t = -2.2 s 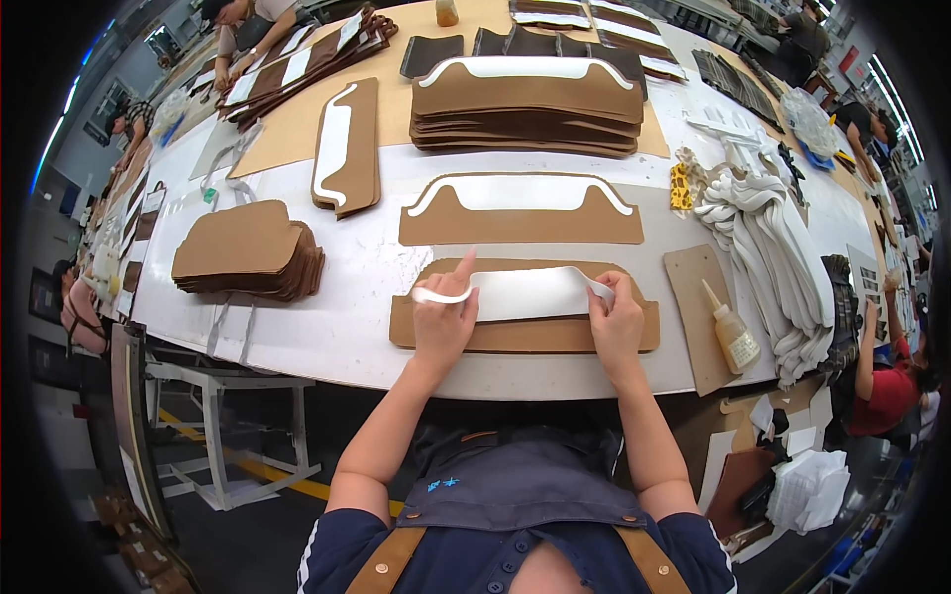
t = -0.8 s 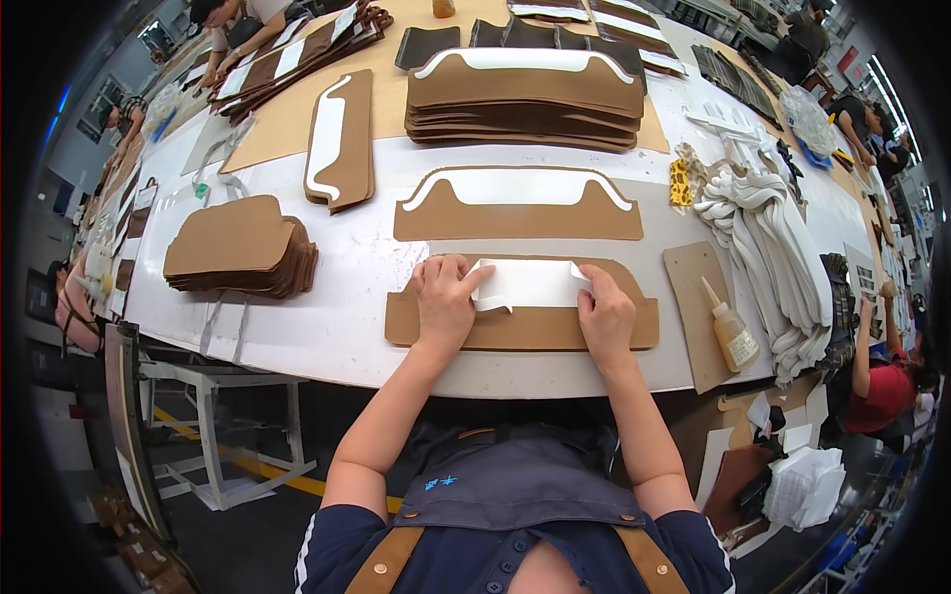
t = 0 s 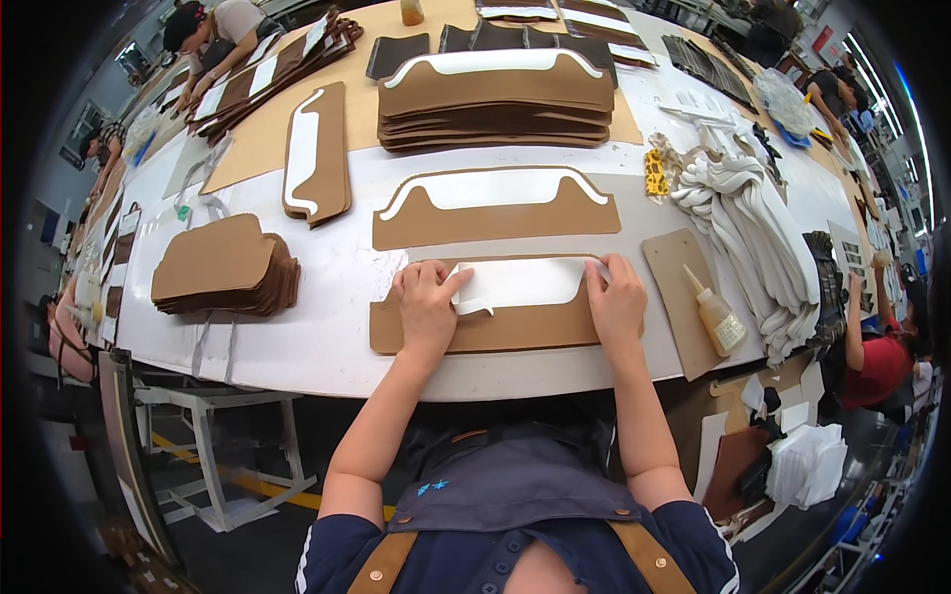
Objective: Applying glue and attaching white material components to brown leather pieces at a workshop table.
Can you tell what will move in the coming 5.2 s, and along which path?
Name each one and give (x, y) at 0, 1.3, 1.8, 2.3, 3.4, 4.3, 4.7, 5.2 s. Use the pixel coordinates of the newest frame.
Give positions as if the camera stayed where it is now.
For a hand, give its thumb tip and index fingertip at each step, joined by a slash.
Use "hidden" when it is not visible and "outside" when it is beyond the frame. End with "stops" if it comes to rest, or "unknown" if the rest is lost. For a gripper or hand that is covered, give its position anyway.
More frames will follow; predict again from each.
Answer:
white shaped reinforcement strip: (520, 282) (519, 282) (492, 282) (503, 282) (503, 281) (510, 282) stops
left hand: (441, 291)/(468, 275) (443, 292)/(467, 272) (536, 308)/(565, 280) (566, 300)/(601, 278) (572, 308)/(613, 292) (495, 310)/(485, 272) (409, 271)/(404, 263) (411, 279)/(396, 251)
right hand: (591, 263)/(602, 262) (589, 262)/(603, 259) (619, 291)/(640, 264) (632, 313)/(639, 295) (622, 320)/(626, 302) (628, 318)/(629, 300) (620, 316)/(627, 290) (486, 319)/(476, 287)

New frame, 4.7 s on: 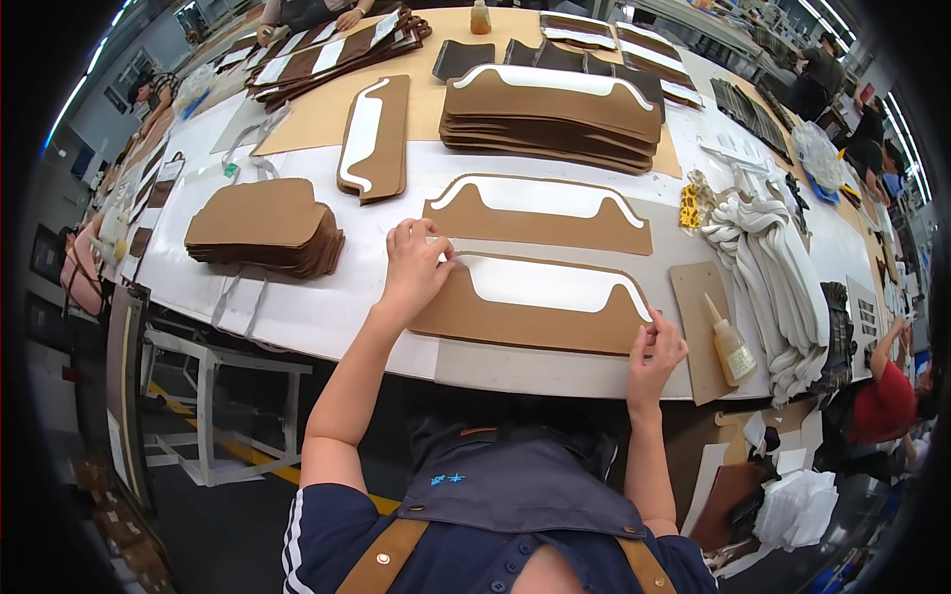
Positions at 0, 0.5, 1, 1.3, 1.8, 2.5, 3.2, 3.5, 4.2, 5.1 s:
left hand: (451, 260)/(447, 251) (450, 269)/(440, 240) (439, 278)/(428, 252) (434, 284)/(422, 259) (427, 292)/(414, 266) (434, 319)/(429, 294) (439, 308)/(421, 280) (504, 303)/(494, 262) (471, 325)/(454, 280) (388, 297)/(383, 277)
right hand: (641, 333)/(651, 308) (517, 316)/(512, 284) (480, 303)/(472, 274) (475, 299)/(463, 273) (470, 298)/(455, 277) (471, 302)/(448, 282) (490, 297)/(473, 275) (510, 309)/(513, 265) (591, 317)/(621, 285) (566, 272)/(567, 266)

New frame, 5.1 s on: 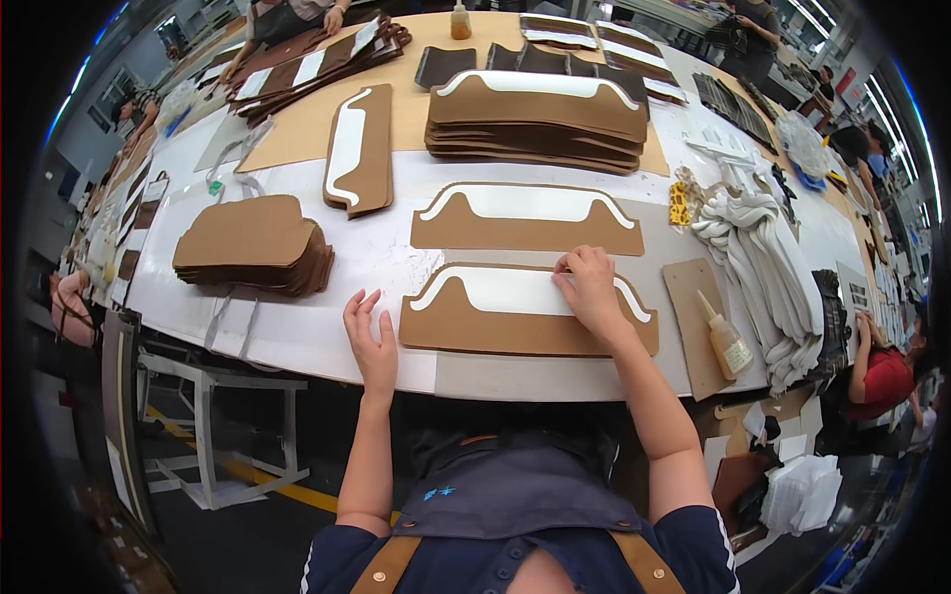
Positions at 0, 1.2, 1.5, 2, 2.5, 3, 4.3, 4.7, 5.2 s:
white shaped reinforcement strip: (528, 291) (528, 292) (530, 276) (538, 205) (530, 204) stops
brown leather panel: (526, 319) (517, 317) (522, 303) (530, 229) stops
glue squeeze bottle: (727, 343) (727, 343) (727, 343) (727, 343) (727, 343) (727, 343) (712, 359) (699, 357) (696, 358)
left hand: (381, 312)/(375, 292) (376, 312)/(378, 296) (377, 312)/(379, 294) (380, 312)/(383, 296) (376, 314)/(379, 298) (367, 310)/(370, 292) (517, 340)/(519, 306) (517, 341)/(519, 306) unknown
right hand: (559, 277)/(559, 270) (557, 274)/(560, 269) (558, 254)/(561, 251) (549, 188)/(553, 186) (553, 199)/(552, 197) (672, 284)/(663, 300) (725, 364)/(745, 349) (702, 364)/(730, 350) (699, 364)/(727, 349)

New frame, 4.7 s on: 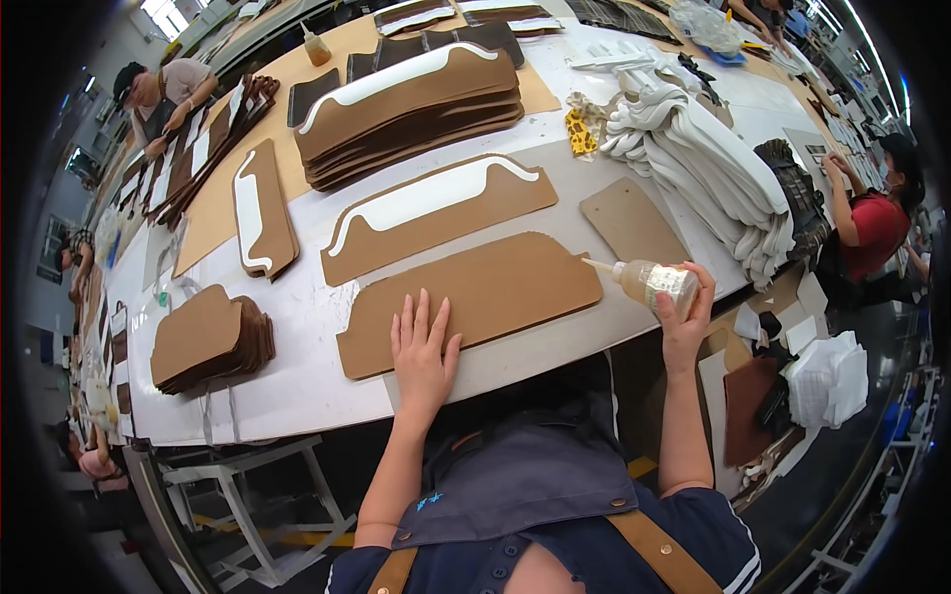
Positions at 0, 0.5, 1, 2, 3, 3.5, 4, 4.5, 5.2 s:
glue squeeze bottle: (654, 284) (651, 286) (634, 286) hidden (531, 277) (480, 289) (439, 298) (410, 301) (399, 309)
right hand: (657, 291)/(686, 265) (655, 292)/(683, 265) (633, 295)/(665, 266) unknown

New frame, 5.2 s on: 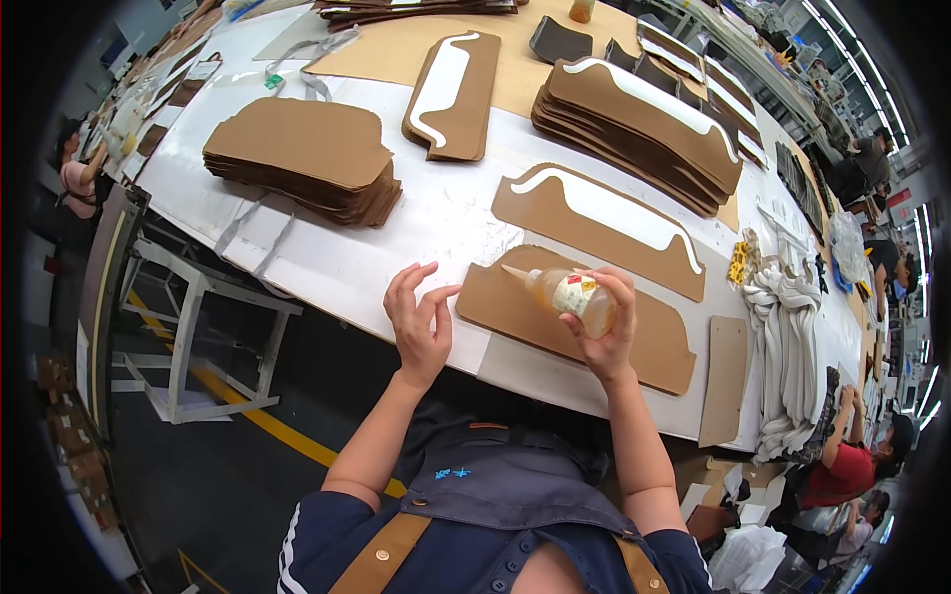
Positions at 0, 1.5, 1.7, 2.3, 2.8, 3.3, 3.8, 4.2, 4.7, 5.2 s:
glue squeeze bottle: (568, 294) (742, 406) stops
white shaped reinforcement strip: hidden hidden hidden (811, 333) (811, 332) (810, 333) (810, 329) (828, 357) (610, 408) (585, 341)
right hand: (557, 315)/(598, 273) (752, 429)/(748, 421) (746, 426)/(747, 424) (811, 364)/(820, 361) (816, 364)/(815, 362) (818, 362)/(815, 361) (814, 350)/(823, 351) (841, 362)/(843, 364) (632, 406)/(632, 395) (643, 353)/(647, 347)

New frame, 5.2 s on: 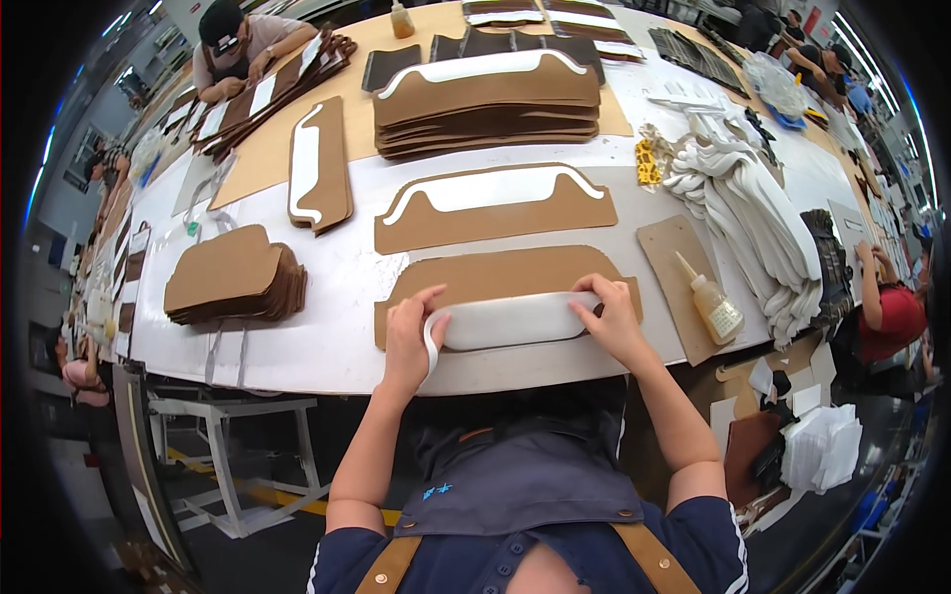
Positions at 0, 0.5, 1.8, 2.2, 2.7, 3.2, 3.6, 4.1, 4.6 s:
white shaped reinforcement strip: (510, 321) (503, 280) (505, 280) (508, 279) (508, 279) (509, 277) (489, 279) stops
left hand: (452, 321)/(446, 291) (442, 273)/(427, 241) (444, 273)/(425, 239) (439, 271)/(422, 237) (439, 273)/(422, 237) (470, 287)/(492, 254) (545, 298)/(569, 268) (557, 288)/(583, 258) (567, 293)/(599, 271)
right hand: (574, 303)/(577, 295) (572, 270)/(558, 262) (571, 266)/(566, 259) (586, 260)/(588, 258) (586, 259)/(585, 259) (583, 256)/(592, 238) (603, 275)/(622, 240) (632, 292)/(643, 265) (634, 297)/(634, 284)

